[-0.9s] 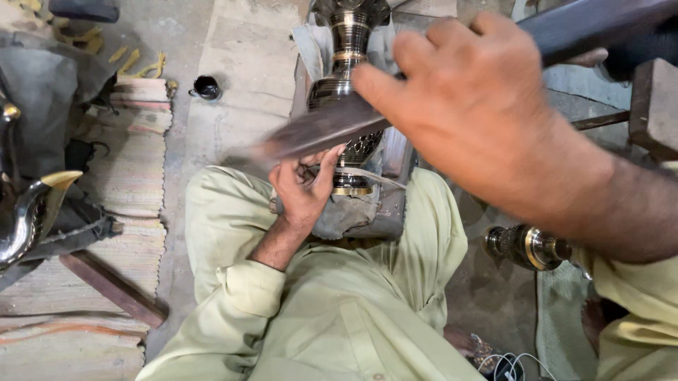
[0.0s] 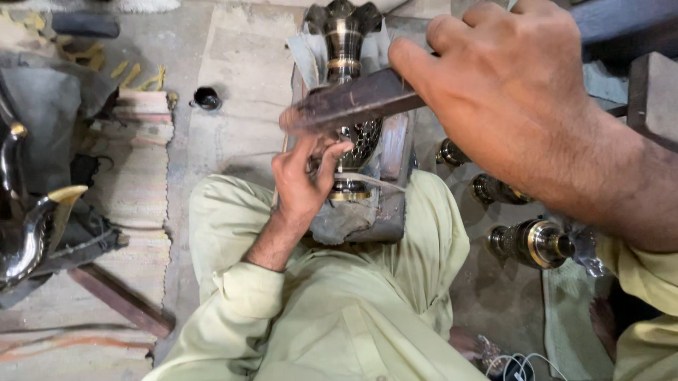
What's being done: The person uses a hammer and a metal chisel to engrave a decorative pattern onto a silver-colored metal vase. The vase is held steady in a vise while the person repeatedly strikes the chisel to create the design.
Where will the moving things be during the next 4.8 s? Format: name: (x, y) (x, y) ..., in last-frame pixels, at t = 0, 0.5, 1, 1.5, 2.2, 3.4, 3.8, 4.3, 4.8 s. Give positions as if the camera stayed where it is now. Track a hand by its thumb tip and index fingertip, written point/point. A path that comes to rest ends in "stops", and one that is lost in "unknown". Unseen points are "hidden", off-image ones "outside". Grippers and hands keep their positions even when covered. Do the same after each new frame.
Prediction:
dark wooden mallet bar: (482, 61) (475, 70) (502, 73) (503, 86) (519, 141) (522, 92) (513, 122) (500, 160) (504, 151)
small chisel with brown handle: (316, 138) (321, 130) (333, 128) (363, 123) (345, 111) (387, 120) (402, 122) (406, 138) (406, 134)
left hand: (340, 144)/(329, 138) (336, 136)/(318, 129) (353, 136)/(338, 128) (365, 138)/(361, 115) (357, 124)/(344, 118) (379, 137)/(384, 111) (382, 138)/(400, 117) (387, 151)/(402, 135) (393, 148)/(406, 128)
right hand: (442, 70)/(439, 62) (481, 80)/(467, 47) (470, 83)/(457, 62) (503, 109)/(497, 72) (502, 155)/(502, 127) (516, 114)/(524, 78) (504, 139)/(516, 121) (485, 169)/(507, 147) (497, 169)/(510, 148)

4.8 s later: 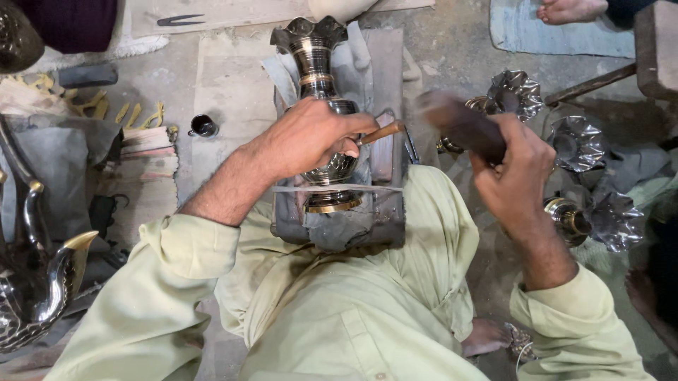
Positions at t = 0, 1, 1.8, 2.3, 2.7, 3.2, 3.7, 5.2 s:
dark wooden mallet bar: (482, 134) (496, 73) (465, 127) (429, 66) (467, 61) (492, 72) (486, 106) (449, 83)
small chisel with brown handle: (374, 135) (368, 123) (309, 104) (316, 127) (338, 111) (361, 122) (351, 115) (306, 106)
left hand: (364, 151)/(373, 130) (348, 145)/(359, 119) (334, 128)/(319, 107) (335, 136)/(315, 128) (341, 128)/(332, 100) (354, 143)/(357, 114) (348, 135)/(353, 104) (328, 124)/(312, 107)
right hand: (479, 154)/(487, 131) (459, 89)/(485, 80) (452, 145)/(463, 126) (427, 75)/(412, 43) (458, 74)/(451, 47) (473, 101)/(489, 74) (487, 122)/(494, 99) (444, 92)/(445, 69)

